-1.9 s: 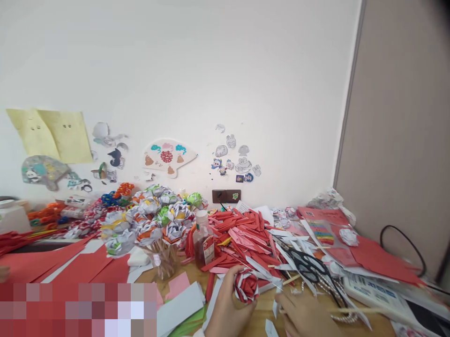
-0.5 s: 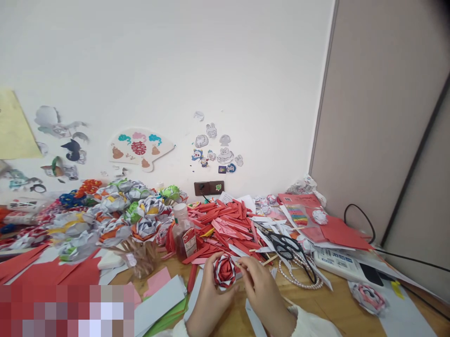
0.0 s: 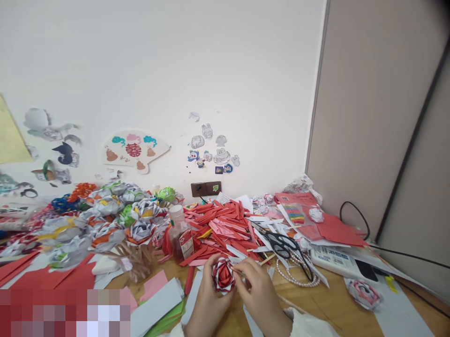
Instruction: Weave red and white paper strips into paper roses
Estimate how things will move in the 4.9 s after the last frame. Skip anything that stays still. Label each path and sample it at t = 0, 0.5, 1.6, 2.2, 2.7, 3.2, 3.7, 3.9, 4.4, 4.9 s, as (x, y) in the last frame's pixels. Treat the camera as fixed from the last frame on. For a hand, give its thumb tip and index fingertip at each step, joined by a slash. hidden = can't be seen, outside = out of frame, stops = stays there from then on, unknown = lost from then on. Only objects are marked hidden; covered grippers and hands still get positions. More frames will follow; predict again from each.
thin wooden stick: (269, 291) (271, 294) (276, 285) (275, 284) (276, 285) (277, 286) (275, 285) (275, 286) stops

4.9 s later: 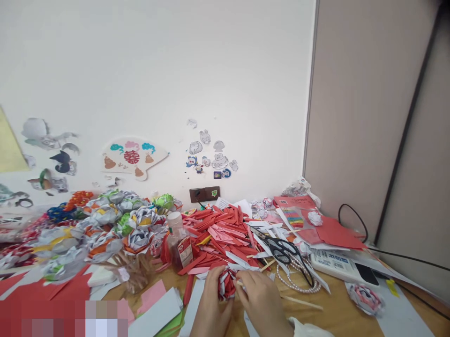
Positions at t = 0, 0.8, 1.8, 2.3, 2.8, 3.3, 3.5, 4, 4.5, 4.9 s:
thin wooden stick: (278, 295) (277, 288) (275, 287) (275, 287) (276, 288) (277, 289) (277, 290) (277, 289) (278, 288) (279, 285)
left hand: (226, 293)/(226, 267) (229, 297)/(228, 266) (228, 299)/(228, 266) (231, 301)/(232, 271) (228, 299)/(232, 270) stops

